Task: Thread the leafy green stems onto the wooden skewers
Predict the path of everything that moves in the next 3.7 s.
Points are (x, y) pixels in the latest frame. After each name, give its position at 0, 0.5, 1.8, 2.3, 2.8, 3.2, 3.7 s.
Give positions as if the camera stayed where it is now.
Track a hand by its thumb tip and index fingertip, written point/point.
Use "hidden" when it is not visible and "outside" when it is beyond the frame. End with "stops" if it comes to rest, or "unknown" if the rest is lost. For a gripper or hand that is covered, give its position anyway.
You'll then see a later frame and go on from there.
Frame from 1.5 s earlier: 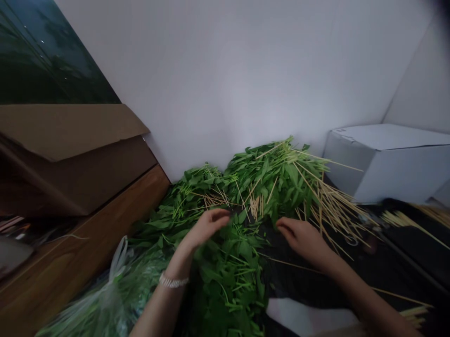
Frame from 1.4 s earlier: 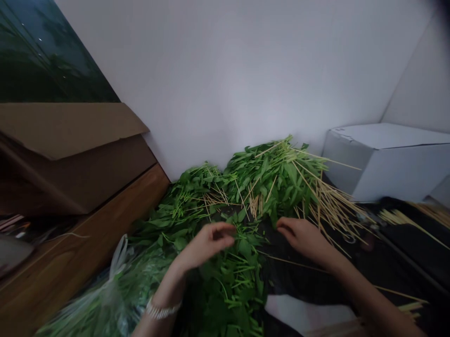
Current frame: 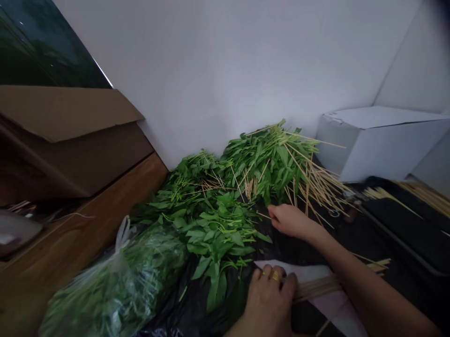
single wooden skewer: (309, 236) (309, 232) (355, 165) (397, 173) (310, 213) (343, 207) (359, 198)
bunch of wooden skewers: (320, 286) (328, 286) (321, 288) (331, 292) (331, 293) (336, 285) (332, 248)
left hand: outside/(294, 282) outside/(305, 288) (307, 292)/(304, 283) (304, 286)/(304, 281) (311, 283)/(309, 279) (312, 280)/(314, 272) (305, 235)/(304, 235)
right hand: (276, 218)/(274, 219) (272, 212)/(270, 215) (370, 139)/(376, 137) (443, 127)/outside (314, 172)/(315, 170) (362, 160)/(367, 159) (403, 148)/(416, 142)

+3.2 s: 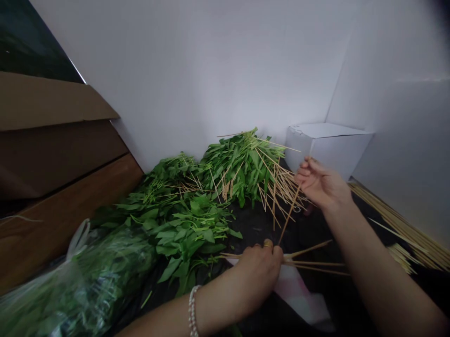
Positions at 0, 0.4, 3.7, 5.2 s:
single wooden skewer: (295, 199) (307, 192) (376, 239) (341, 221)
bunch of wooden skewers: (281, 261) (282, 233) (253, 219) (249, 196)
black plastic sheet: (260, 230) (260, 230) (298, 273) (289, 263)
left hand: (271, 268)/(275, 261) (268, 228)/(268, 229) (259, 227)/(261, 227) (246, 198)/(248, 199)
right hand: (306, 160)/(309, 159) (330, 151)/(338, 147) (376, 243)/(359, 240) (329, 223)/(323, 223)

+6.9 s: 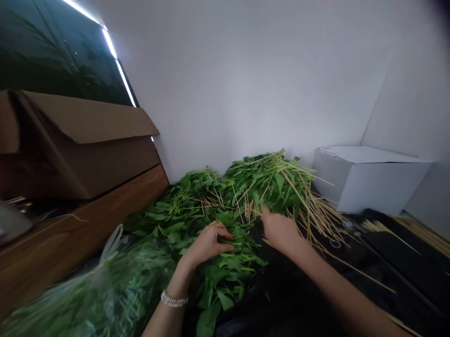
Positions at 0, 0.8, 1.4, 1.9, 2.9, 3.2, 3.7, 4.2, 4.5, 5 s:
single wooden skewer: (320, 250) (280, 176) (330, 164) (318, 207) (284, 238) (285, 242) (285, 243) (284, 244) (283, 246) (281, 246)
leafy green stem: (231, 245) (230, 235) (224, 234) (227, 235) (222, 240) (223, 242) (224, 242) (224, 243) (224, 244) (227, 247)
left hand: (236, 249)/(235, 243) (220, 220)/(223, 219) (216, 214)/(218, 213) (229, 224)/(232, 221) (223, 219)/(224, 218) (224, 220)/(225, 220) (226, 221)/(226, 220) (226, 220)/(227, 220) (227, 222)/(228, 222) (233, 225)/(234, 227)
right hand: (268, 218)/(265, 211) (246, 177)/(238, 167) (302, 170)/(297, 165) (282, 207)/(283, 211) (248, 227)/(238, 220) (247, 228)/(238, 222) (247, 229)/(238, 223) (247, 229)/(238, 225) (247, 231)/(237, 227) (242, 231)/(237, 230)

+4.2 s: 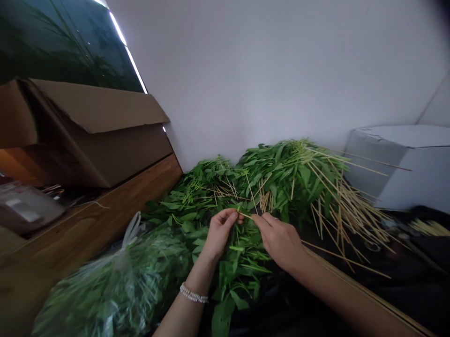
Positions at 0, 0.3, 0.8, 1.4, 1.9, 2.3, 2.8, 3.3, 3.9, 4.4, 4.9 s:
single wooden skewer: (307, 243) (305, 246) (302, 245) (297, 240) (299, 229) (317, 217) (300, 223) (302, 231) (303, 231) (306, 234) (302, 239)
leafy green stem: (238, 237) (237, 238) (240, 242) (243, 240) (256, 229) (256, 209) (244, 234) (241, 244) stops
leafy green stem: hidden hidden hidden hidden hidden (233, 229) (227, 224) (226, 229) (227, 231) (230, 233) (234, 239)
left hand: (239, 214)/(240, 212) (241, 215)/(241, 215) (248, 219)/(248, 221) (247, 219)/(248, 218) (253, 248)/(251, 237) (242, 223)/(243, 221) (230, 208)/(232, 207) (232, 212)/(233, 209) (233, 212)/(235, 210) (237, 215)/(238, 212) (244, 219)/(245, 221)
right hand: (262, 224)/(252, 218) (263, 226)/(252, 220) (257, 226)/(251, 224) (260, 223)/(253, 221) (268, 211)/(263, 209) (282, 198)/(276, 194) (268, 212)/(259, 207) (263, 222)/(252, 217) (264, 223)/(252, 218) (263, 224)/(252, 220) (259, 227)/(250, 226)

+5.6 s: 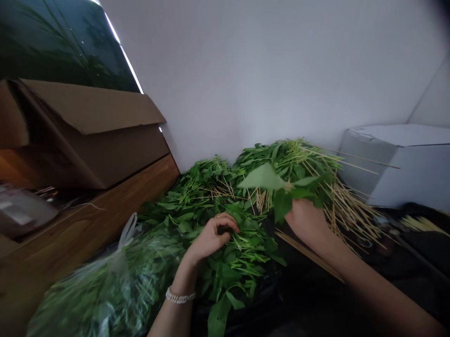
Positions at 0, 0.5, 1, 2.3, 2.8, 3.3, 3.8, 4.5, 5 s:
single wooden skewer: (309, 208) (308, 216) (297, 221) (296, 236) (297, 237) (295, 239) (292, 241) (290, 235) (294, 232)
leafy green stem: (283, 201) (269, 209) (255, 241) (245, 252) (244, 254) (243, 254) (243, 254) (244, 249) (246, 245)
leafy green stem: (263, 178) (253, 195) (230, 244) (226, 256) (226, 258) (226, 259) (225, 260) (226, 253) (231, 251)
leafy green stem: hidden (240, 243) (220, 228) (228, 233) (229, 235) (230, 236) (232, 237) (235, 236) (241, 234)
left hand: (235, 236)/(241, 234) (244, 240)/(247, 238) (226, 211)/(224, 204) (230, 215)/(230, 211) (231, 217)/(233, 215) (232, 218)/(234, 217) (233, 219)/(235, 218) (230, 223)/(235, 220) (231, 244)/(242, 232)
right hand: (287, 202)/(280, 200) (282, 205)/(274, 208) (266, 218)/(256, 217) (259, 226)/(248, 221) (258, 227)/(246, 222) (255, 226)/(246, 226) (252, 227)/(243, 227) (256, 221)/(248, 220) (260, 216)/(254, 217)

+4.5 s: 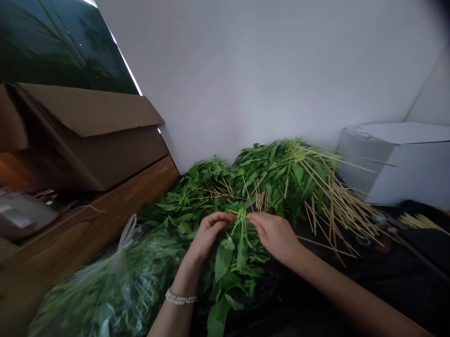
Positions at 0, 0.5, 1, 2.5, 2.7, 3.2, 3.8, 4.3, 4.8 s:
single wooden skewer: (288, 234) (292, 231) (302, 225) (287, 237) (287, 239) (286, 241) (285, 244) stops
leafy green stem: (243, 249) (245, 245) (250, 230) (238, 256) (237, 256) stops
leafy green stem: (225, 254) (230, 251) (238, 232) (222, 261) (223, 262) (222, 263) (221, 263) stops
leafy green stem: (234, 236) (240, 234) (245, 221) (231, 240) (231, 240) (231, 241) (230, 242) stops
left hand: (229, 223)/(234, 220) (229, 245)/(241, 233) (233, 223)/(234, 218) (224, 215)/(224, 211) (225, 215)/(224, 211) (226, 216)/(227, 210) (229, 218)/(230, 217) (230, 219)/(231, 221) (232, 220)/(232, 224)
right hand: (254, 221)/(247, 220) (259, 216)/(252, 217) (267, 206)/(260, 206) (250, 225)/(245, 230) (250, 225)/(244, 229) (249, 226)/(243, 228) (249, 227)/(242, 232) stops

